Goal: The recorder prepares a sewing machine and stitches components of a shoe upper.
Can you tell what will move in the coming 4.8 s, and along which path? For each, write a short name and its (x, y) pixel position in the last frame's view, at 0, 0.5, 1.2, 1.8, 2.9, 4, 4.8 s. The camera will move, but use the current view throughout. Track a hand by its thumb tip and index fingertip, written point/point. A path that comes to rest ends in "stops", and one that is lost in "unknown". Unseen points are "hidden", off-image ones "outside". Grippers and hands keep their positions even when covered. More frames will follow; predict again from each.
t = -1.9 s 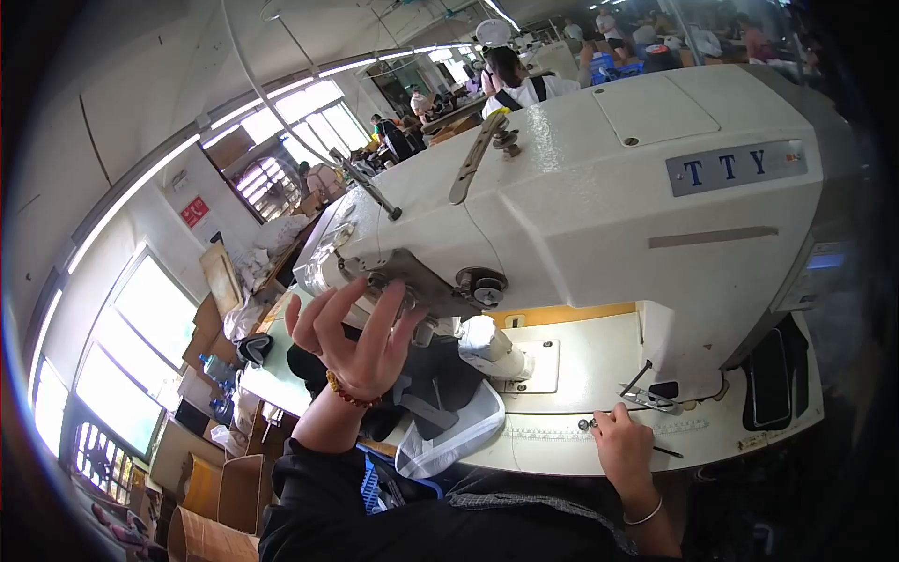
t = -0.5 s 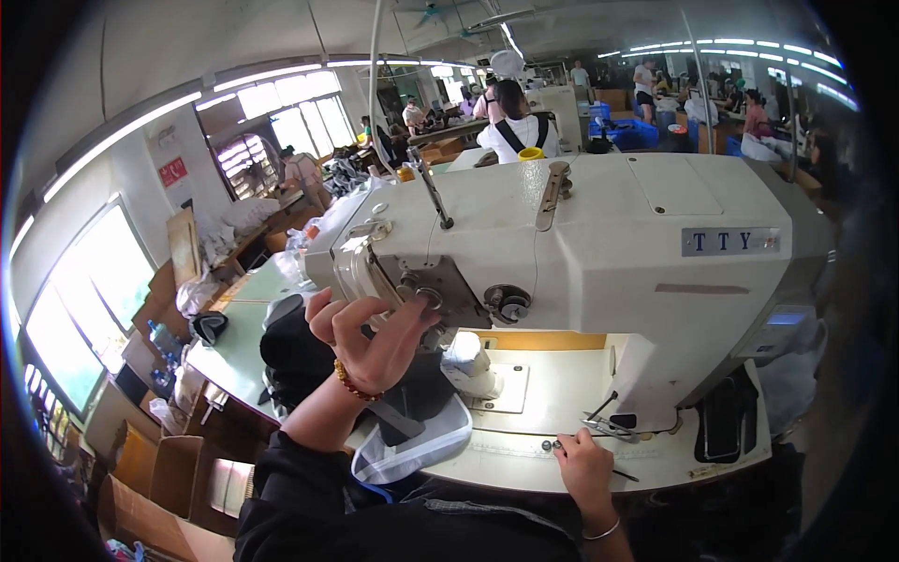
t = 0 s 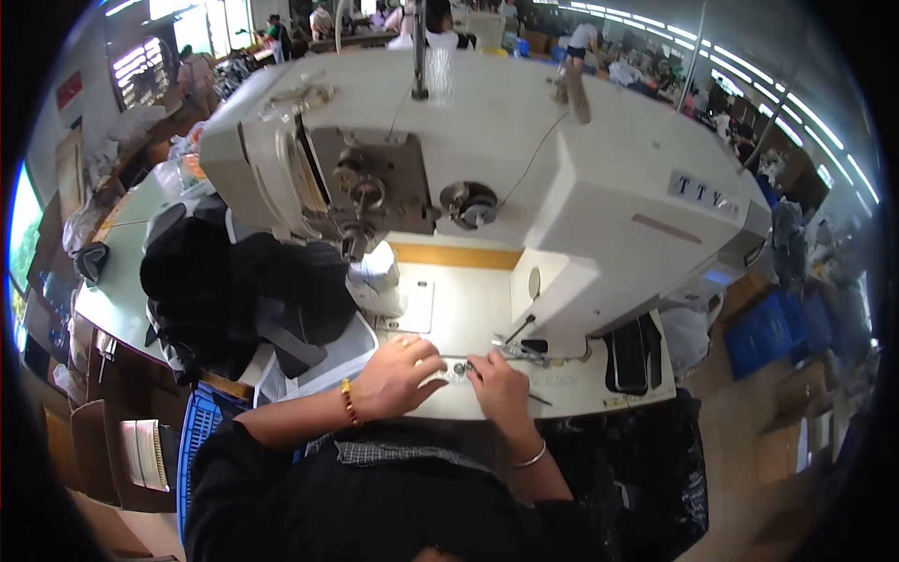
black-handled screwdriver: (531, 396) (538, 402) (489, 392) (479, 394) (499, 381) (473, 386) (464, 396)
round metal tension disc: (469, 368) (473, 371) (468, 378) (457, 378) (453, 396) stops
left hand: (443, 384)/(439, 373) (450, 382)/(456, 362) (447, 380)/(450, 370) (447, 379)/(457, 380) (455, 411)/(457, 391) stops
right hand: (467, 373)/(471, 361) (473, 380)/(475, 364) (468, 388)/(467, 370) (457, 387)/(458, 366) (499, 375)/(496, 372) (502, 367)/(486, 391) (493, 382)/(484, 405)

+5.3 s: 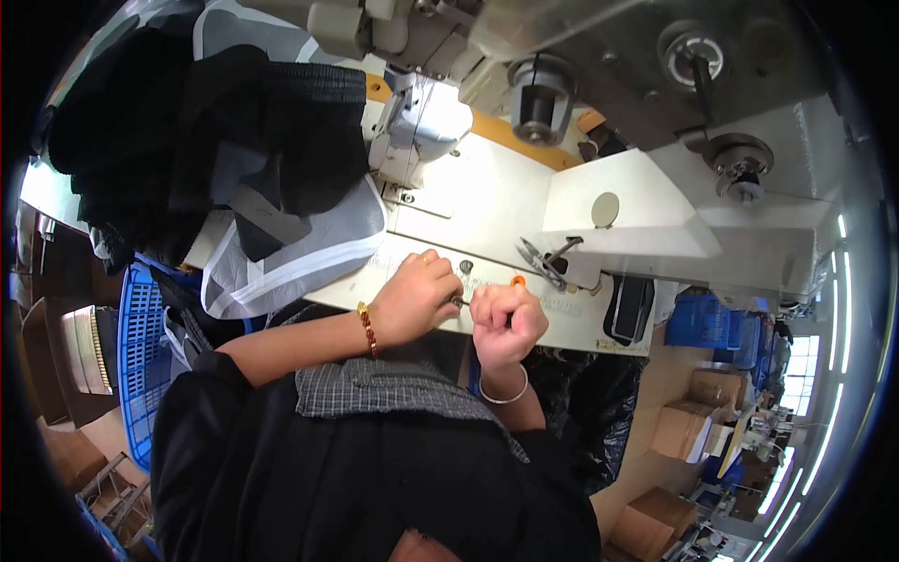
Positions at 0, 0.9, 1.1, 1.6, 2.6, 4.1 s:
right hand: (515, 294)/(499, 322) (531, 304)/(514, 330) (526, 294)/(509, 321) (524, 287)/(500, 315) (536, 295)/(511, 321) (529, 290)/(507, 317)

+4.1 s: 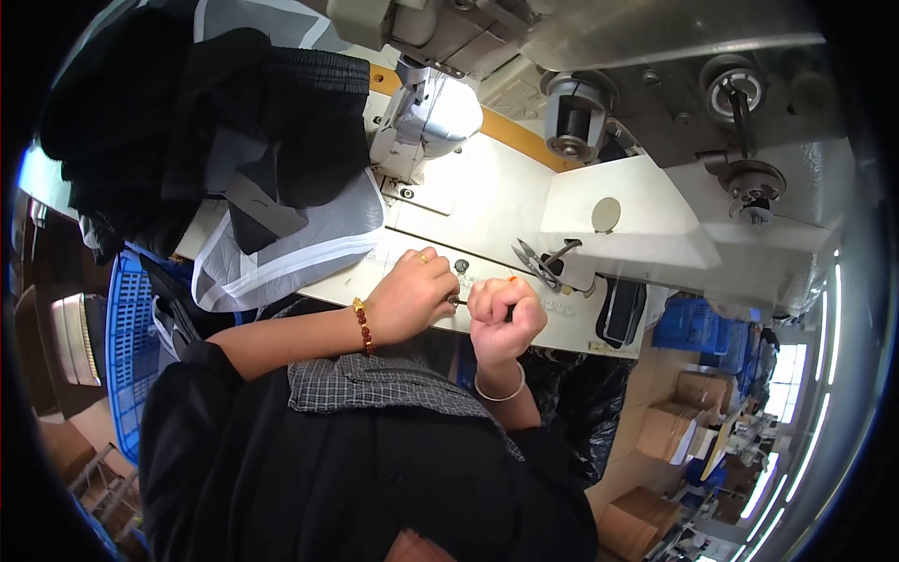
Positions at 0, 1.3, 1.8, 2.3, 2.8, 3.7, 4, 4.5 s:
black-handled screwdriver: (489, 308) (488, 308) (487, 306) (489, 307) (496, 316) (524, 321) (501, 284) (488, 262)
round metal tension disc: (452, 298) hidden (451, 297) (452, 298) (451, 298) (448, 298) (439, 300) (711, 121)
right hand: (528, 293)/(504, 319) (526, 292)/(496, 316) (529, 291)/(503, 316) (533, 294)/(503, 319) (520, 284)/(500, 314) (529, 304)/(511, 309) (479, 269)/(489, 244) (471, 250)/(481, 230)

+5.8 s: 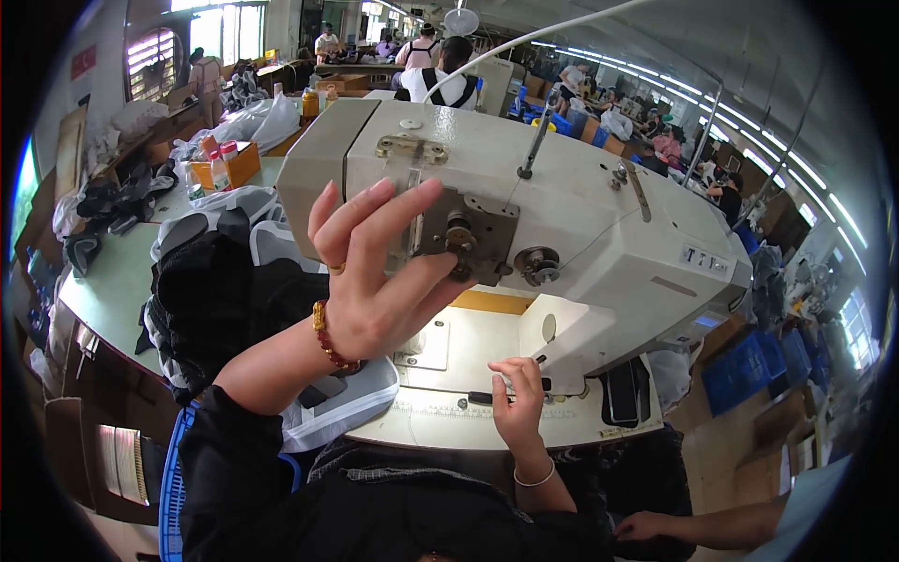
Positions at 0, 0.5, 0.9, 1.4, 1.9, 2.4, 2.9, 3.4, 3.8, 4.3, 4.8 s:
small metal coil spring: (462, 403) (462, 403) (462, 403) (462, 403) (462, 403) (462, 403) (462, 403) (462, 403) (463, 401) (461, 401) (448, 385)
left hand: (453, 281)/(436, 270) (444, 255)/(453, 262) (440, 255)/(457, 251) (390, 312)/(404, 311) (398, 357)/(405, 350) (416, 371)/(408, 372) (406, 389)/(401, 390) (429, 414)/(441, 406) (459, 408)/(455, 395) (459, 409)/(454, 393) (452, 392)/(467, 378)
right hand: (497, 376)/(494, 368) (525, 384)/(525, 375) (518, 374)/(520, 362) (462, 267)/(475, 242) (468, 265)/(478, 251) (466, 265)/(480, 256) (467, 267)/(481, 259) (478, 266)/(475, 245) (515, 303)/(526, 283) (535, 400)/(535, 379) (470, 290)/(443, 281)

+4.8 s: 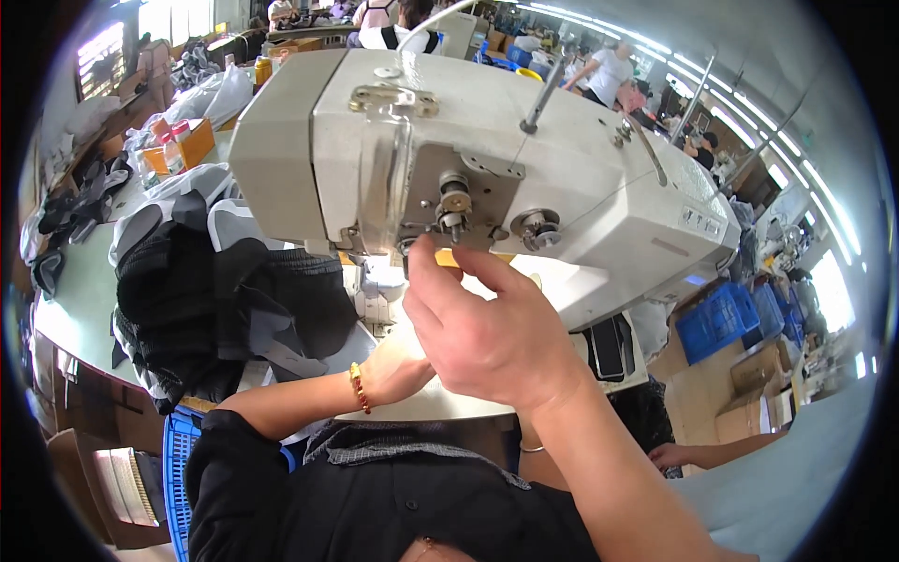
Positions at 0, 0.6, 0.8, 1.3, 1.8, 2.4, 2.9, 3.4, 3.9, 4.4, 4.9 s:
small metal coil spring: (435, 354) (407, 321) (396, 305) hidden hidden (419, 287) (450, 240) (443, 217) (440, 223) (445, 223) (444, 213)
orange tension knob: hidden hidden hidden hidden (512, 242) (497, 245) (503, 269) (465, 254) (442, 249) stops
left hand: (439, 361)/(453, 345) (392, 333)/(400, 325) (386, 319)/(383, 306) (404, 344)/(408, 329) (413, 348)/(418, 336) (403, 299)/(410, 279) (442, 254)/(441, 226) (431, 234)/(445, 222) (430, 235)/(442, 217) (436, 232)/(442, 217) (427, 235)/(443, 222)
right hand: (460, 257)/(429, 250) (456, 262)/(435, 244) (437, 284)/(429, 275) (427, 317)/(432, 306) (504, 264)/(500, 227) (486, 271)/(492, 236) (501, 293)/(523, 260) (478, 273)/(496, 241) (461, 270)/(478, 233) (462, 267)/(478, 228) (462, 265)/(479, 226)

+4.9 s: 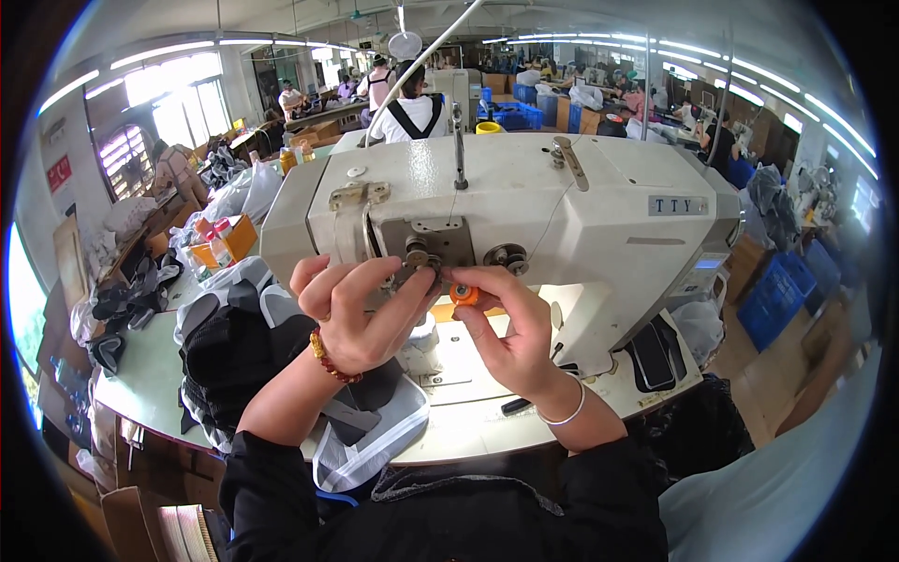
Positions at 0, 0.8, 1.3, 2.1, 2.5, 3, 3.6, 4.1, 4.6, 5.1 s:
left hand: (425, 288)/(427, 276) (428, 279)/(433, 265) (430, 286)/(433, 276) (439, 289)/(437, 272) (443, 293)/(439, 271) (446, 297)/(432, 283) (449, 304)/(442, 279) (432, 294)/(434, 276) (391, 370)/(400, 358) (420, 304)/(422, 293)
right hand: (455, 308)/(455, 273) (452, 303)/(459, 278) (452, 319)/(462, 287) (438, 299)/(461, 283) (432, 296)/(467, 289) (437, 286)/(470, 301) (432, 291)/(459, 281) (446, 301)/(452, 281) (443, 295)/(451, 274) (441, 295)/(466, 290)

